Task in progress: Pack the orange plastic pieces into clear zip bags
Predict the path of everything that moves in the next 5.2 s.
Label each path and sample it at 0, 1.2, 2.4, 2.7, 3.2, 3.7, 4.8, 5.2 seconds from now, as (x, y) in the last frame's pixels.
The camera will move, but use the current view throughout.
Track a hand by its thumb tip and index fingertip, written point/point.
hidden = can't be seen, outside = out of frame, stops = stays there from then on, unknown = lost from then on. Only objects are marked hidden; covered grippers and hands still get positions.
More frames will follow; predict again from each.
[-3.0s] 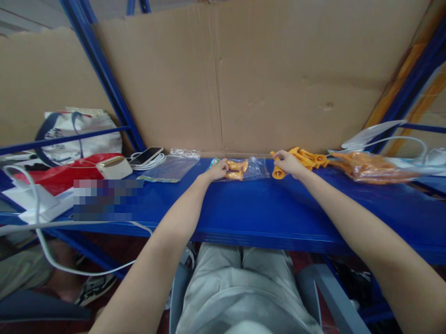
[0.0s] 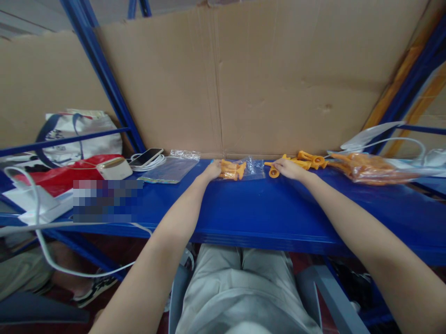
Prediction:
orange plastic piece: (274, 169) (255, 169) (257, 174) hidden hidden hidden hidden hidden
right hand: (275, 165)/(269, 168) (266, 173)/(262, 173) (261, 171)/(267, 174) (258, 167)/(267, 170) (257, 170)/(261, 174) (259, 176)/(264, 180) (268, 166)/(275, 173) (267, 167)/(269, 163)

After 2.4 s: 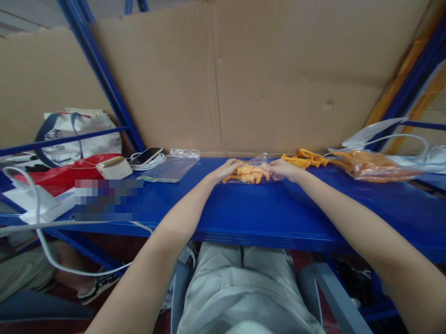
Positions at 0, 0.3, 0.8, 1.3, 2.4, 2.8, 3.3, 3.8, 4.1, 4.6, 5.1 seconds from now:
clear zip bag with orange pieces: (248, 172) (247, 171) (246, 172) (248, 174) (249, 179) (247, 179) (248, 189) (249, 188) (248, 185) stops
left hand: (244, 161)/(245, 164) (242, 154)/(247, 164) (244, 164)/(242, 163) (245, 170)/(243, 170) (230, 161)/(231, 162) (231, 164)/(230, 159) (232, 169)/(232, 165) (235, 170)/(232, 170) (233, 167)/(230, 166) (230, 168)/(232, 167) (226, 173)/(229, 177)
right hand: (262, 169)/(267, 172) (259, 165)/(268, 168) (258, 168)/(262, 172) (260, 174)/(264, 178) (269, 164)/(275, 171) (267, 165)/(270, 161) (261, 167)/(264, 165) (261, 169)/(265, 167) (265, 170)/(267, 167) (267, 171)/(266, 168) (265, 169)/(267, 174)

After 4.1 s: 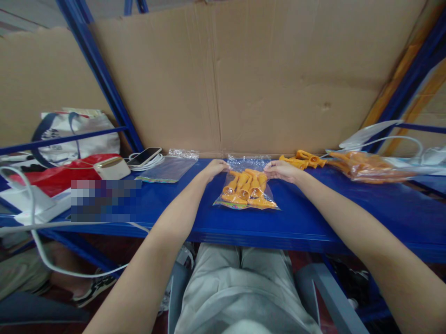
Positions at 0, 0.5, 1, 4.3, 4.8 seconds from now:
left hand: (231, 168)/(229, 167) (228, 169)/(231, 168) (224, 174)/(228, 177) (221, 166)/(228, 169) (220, 166)/(227, 169)

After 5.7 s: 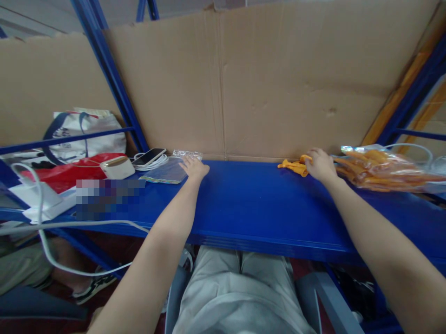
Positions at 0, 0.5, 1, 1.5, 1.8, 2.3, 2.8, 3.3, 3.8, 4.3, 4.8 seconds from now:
clear zip bag: (174, 167) (179, 167) (185, 168) (191, 168) (197, 169) (199, 168) (231, 166) (235, 168) (229, 170) stops
orange plastic piece: hidden hidden (292, 168) (282, 170) (279, 171) (280, 170) (283, 165) (267, 175) (265, 177) (260, 176) (256, 177)
left hand: (204, 166)/(193, 157) (206, 171)/(200, 167) (205, 171)/(204, 166) (210, 174)/(210, 169) (216, 173)/(217, 169) (213, 174)/(217, 169) (225, 175)/(237, 175) (224, 175)/(232, 180) (245, 176)/(246, 178) (248, 178)/(243, 179) (251, 177)/(253, 178)
right hand: (307, 158)/(305, 154) (291, 170)/(287, 169) (292, 171)/(289, 169) (282, 173)/(280, 170) (280, 174)/(278, 171) (283, 172)/(284, 173) (291, 162)/(294, 163) (271, 177)/(268, 172) (269, 183)/(267, 180) (266, 182)/(263, 175) (254, 177)/(254, 176)

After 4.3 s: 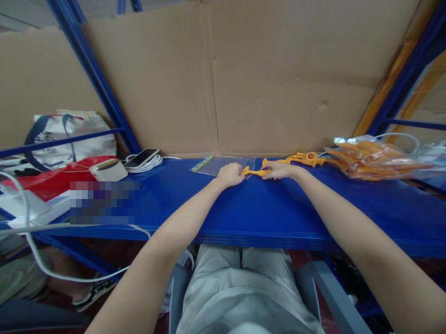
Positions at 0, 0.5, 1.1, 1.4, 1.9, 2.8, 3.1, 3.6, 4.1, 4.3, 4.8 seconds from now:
clear zip bag: (224, 167) (227, 168) (231, 169) (247, 175) (252, 172) (232, 166) (228, 170) (229, 171) (233, 175) (236, 176) (242, 175)
orange plastic piece: (256, 173) (253, 173) (241, 175) (239, 174) (238, 170) (219, 173) (219, 174) (221, 173) (223, 176) (226, 178) (229, 181)
orange plastic piece: (276, 161) (276, 161) (276, 161) (276, 161) (276, 161) (274, 162) (275, 162) (267, 156) (251, 169) (246, 170) (242, 171)
left hand: (244, 175)/(240, 176) (247, 174)/(249, 175) (210, 165)/(199, 161) (219, 172)/(223, 166) (226, 169)/(229, 166) (211, 169)/(211, 162) (214, 165)/(214, 157) (218, 166)/(219, 172) (224, 168)/(226, 169) (229, 169)/(229, 166) (232, 161)/(237, 166)
right hand: (262, 178)/(259, 171) (250, 174)/(250, 173) (249, 180)/(246, 176) (247, 178)/(244, 174) (244, 174)/(242, 173) (268, 158)/(265, 157) (279, 168)/(278, 161) (272, 161)/(270, 158) (258, 171)/(256, 169) (250, 173)/(252, 174) (245, 174)/(244, 173)

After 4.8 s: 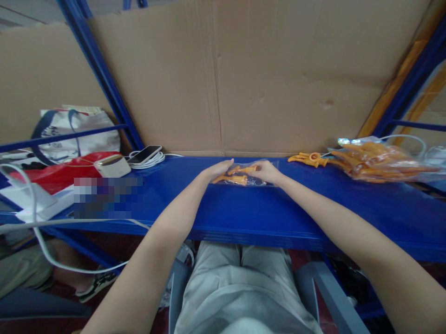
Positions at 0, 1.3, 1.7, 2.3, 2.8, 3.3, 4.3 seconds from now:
orange plastic piece: (243, 170) (234, 166) (229, 166) (229, 167) (230, 167) hidden (234, 169)
orange plastic piece: hidden hidden (310, 156) (274, 154) (263, 169) (263, 171) (256, 166)
left hand: (234, 160)/(238, 164) (226, 166)/(226, 162) (219, 171)/(222, 163) stops
right hand: (247, 173)/(246, 172) (302, 155)/(302, 148) (309, 156)/(308, 151) (272, 154)/(267, 147) (273, 163)/(267, 159) (272, 172)/(269, 170) (265, 168)/(266, 167)

